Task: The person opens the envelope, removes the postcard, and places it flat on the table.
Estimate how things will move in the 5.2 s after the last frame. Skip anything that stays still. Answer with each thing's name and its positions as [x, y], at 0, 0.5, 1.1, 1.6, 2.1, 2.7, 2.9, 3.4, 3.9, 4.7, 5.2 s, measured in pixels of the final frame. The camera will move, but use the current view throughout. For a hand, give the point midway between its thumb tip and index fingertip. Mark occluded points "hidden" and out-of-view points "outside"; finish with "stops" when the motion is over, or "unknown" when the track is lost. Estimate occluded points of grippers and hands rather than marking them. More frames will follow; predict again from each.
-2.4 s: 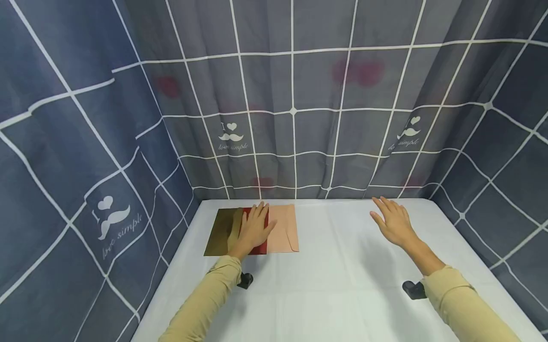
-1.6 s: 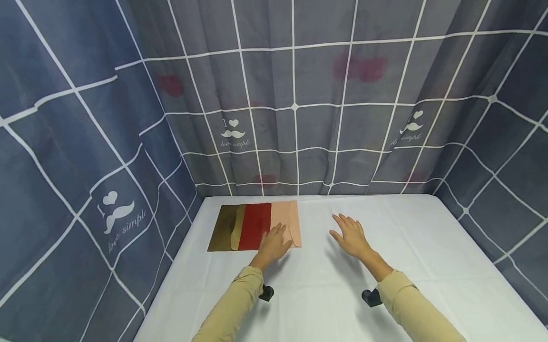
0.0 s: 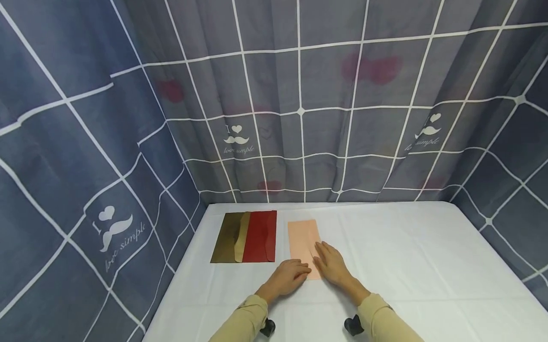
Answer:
peach-pink envelope: [305, 247] [307, 251] [312, 260] [320, 271] [325, 276] stops
right hand: [315, 253] [312, 256] [316, 266] [325, 277] [330, 282] [331, 283] [331, 282] stops

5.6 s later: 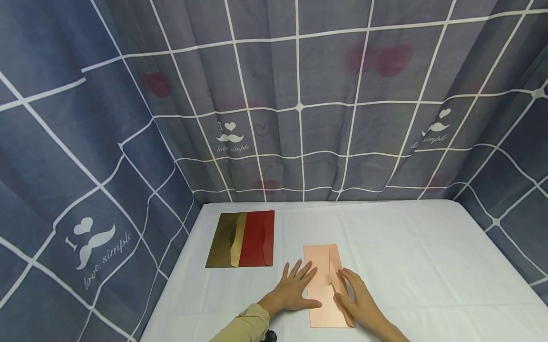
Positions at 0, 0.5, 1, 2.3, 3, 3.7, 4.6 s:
right hand: [336, 286] [336, 284] [337, 285] [350, 284] [355, 283] [356, 286] [354, 290]

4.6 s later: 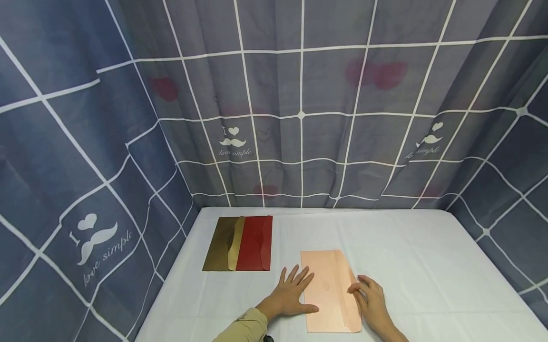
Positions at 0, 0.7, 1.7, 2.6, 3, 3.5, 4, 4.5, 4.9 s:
right hand: [351, 295] [349, 294] [334, 286] [333, 285] [334, 285] stops

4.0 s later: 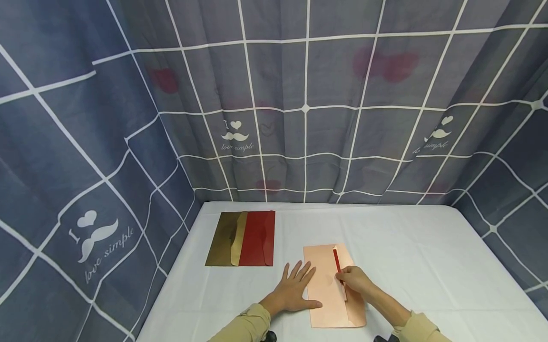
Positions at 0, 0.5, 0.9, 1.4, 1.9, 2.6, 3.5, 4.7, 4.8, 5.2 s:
peach-pink envelope: hidden hidden hidden [326, 285] [326, 285] hidden hidden [331, 285] [333, 285] [338, 282]
red postcard with printed characters: [340, 273] [341, 273] [341, 274] [341, 275] [342, 275] [343, 275] [345, 274] [357, 274] [361, 274] [378, 272]
right hand: [338, 282] [338, 280] [340, 279] [339, 280] [340, 279] [342, 278] [347, 279] [370, 280] [373, 280] [394, 281]

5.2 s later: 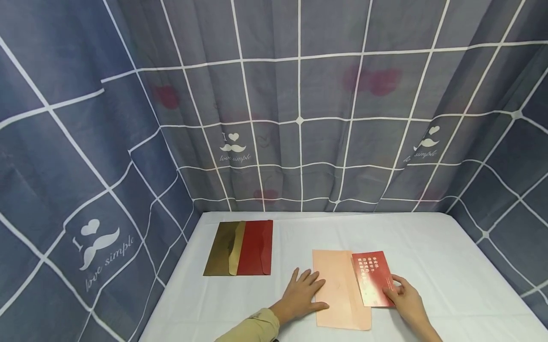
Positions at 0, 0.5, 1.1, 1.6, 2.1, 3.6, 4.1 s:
peach-pink envelope: [335, 288] [339, 285] [344, 284] [355, 285] [367, 286] [396, 293] hidden
red postcard with printed characters: [374, 278] [398, 282] [413, 284] [423, 287] [446, 291] [475, 301] [476, 300]
left hand: [326, 297] [330, 295] [336, 296] [348, 301] [365, 314] [395, 328] unknown
right hand: [390, 286] [414, 290] [431, 293] [445, 298] [467, 304] [504, 319] [506, 319]

